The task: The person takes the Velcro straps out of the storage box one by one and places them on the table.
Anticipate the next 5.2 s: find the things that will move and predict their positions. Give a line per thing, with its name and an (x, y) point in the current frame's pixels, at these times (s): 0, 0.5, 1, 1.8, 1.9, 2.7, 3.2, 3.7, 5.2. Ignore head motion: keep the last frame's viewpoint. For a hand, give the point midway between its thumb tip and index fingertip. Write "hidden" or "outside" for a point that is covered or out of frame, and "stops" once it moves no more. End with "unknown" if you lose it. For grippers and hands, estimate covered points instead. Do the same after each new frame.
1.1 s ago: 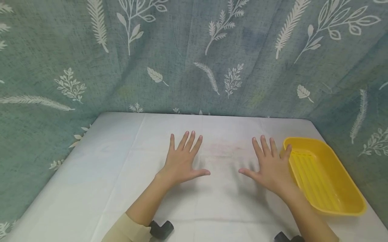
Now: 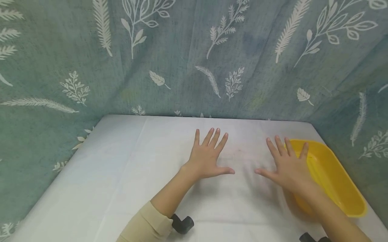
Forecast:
left hand: (223, 151) (232, 152) (242, 155) (266, 167) (267, 170) (273, 172) (278, 177) (284, 179) (296, 183)
right hand: (254, 153) (267, 156) (281, 157) (308, 164) (309, 165) (322, 178) (334, 183) (334, 186) (333, 187)

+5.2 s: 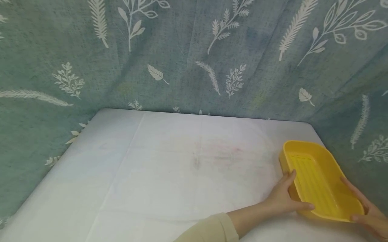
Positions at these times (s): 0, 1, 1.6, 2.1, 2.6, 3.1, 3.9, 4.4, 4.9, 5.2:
yellow plastic storage box: (318, 181) (306, 176) (298, 173) (288, 169) (280, 168) (276, 167) (262, 165) (252, 165) (243, 165) (238, 165)
yellow Velcro strap: (322, 184) (310, 180) (302, 178) (292, 174) (285, 172) (281, 171) (268, 169) (259, 169) (251, 169) (246, 170)
yellow Velcro strap: (315, 184) (303, 180) (296, 177) (286, 173) (279, 171) (275, 170) (262, 169) (253, 169) (245, 169) (240, 169)
left hand: (295, 185) (282, 178) (275, 175) (264, 173) (256, 172) (252, 170) (237, 170) (226, 170) (215, 169) (211, 170)
right hand: (331, 190) (316, 186) (307, 182) (297, 178) (289, 175) (285, 174) (270, 174) (260, 175) (251, 174) (247, 175)

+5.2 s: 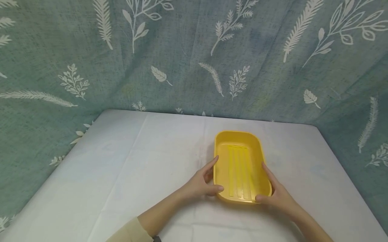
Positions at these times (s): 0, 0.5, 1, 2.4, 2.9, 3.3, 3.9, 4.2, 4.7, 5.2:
yellow plastic storage box: (241, 167) (233, 168) (224, 170) stops
yellow Velcro strap: (249, 172) (241, 172) (234, 175) (234, 176) stops
yellow Velcro strap: (243, 171) (235, 172) (229, 175) stops
left hand: (213, 171) (204, 172) (196, 175) (195, 147) (210, 135) (221, 135) (231, 147) (229, 152) (226, 156) (231, 157)
right hand: (250, 178) (241, 179) (234, 182) stops

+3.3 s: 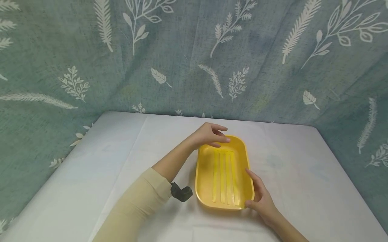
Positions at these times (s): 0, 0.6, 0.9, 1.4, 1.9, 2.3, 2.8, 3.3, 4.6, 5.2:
yellow Velcro strap: (234, 177) (234, 177) (234, 177) (234, 177) (237, 178) (242, 173) (236, 165) (237, 157) (193, 160) (181, 171)
left hand: (221, 136) (231, 148) (229, 153) (226, 157) (231, 158) (234, 151) (236, 141) (233, 134) (191, 140) (179, 153)

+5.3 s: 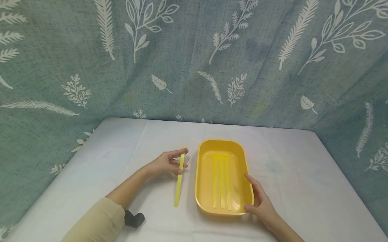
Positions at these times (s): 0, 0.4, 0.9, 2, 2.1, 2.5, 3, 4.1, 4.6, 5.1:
yellow Velcro strap: (227, 182) (227, 182) (227, 182) (227, 182) (227, 182) (227, 182) (227, 182) (227, 182) (234, 182) (237, 181)
left hand: (179, 160) (179, 162) (178, 163) (186, 150) (189, 148) (200, 144) (212, 144) (223, 162) (227, 164) (230, 164)

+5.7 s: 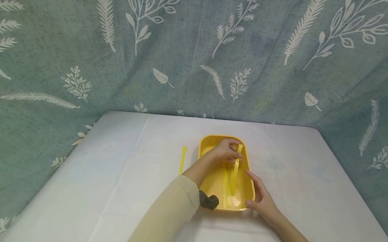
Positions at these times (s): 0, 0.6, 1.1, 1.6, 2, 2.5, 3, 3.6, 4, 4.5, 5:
yellow Velcro strap: (236, 169) (237, 160) (233, 155) (220, 150) (209, 148) (190, 154) (177, 169) (172, 173) stops
left hand: (234, 150) (235, 139) (231, 136) (219, 130) (207, 129) (189, 134) (179, 148) (171, 155) stops

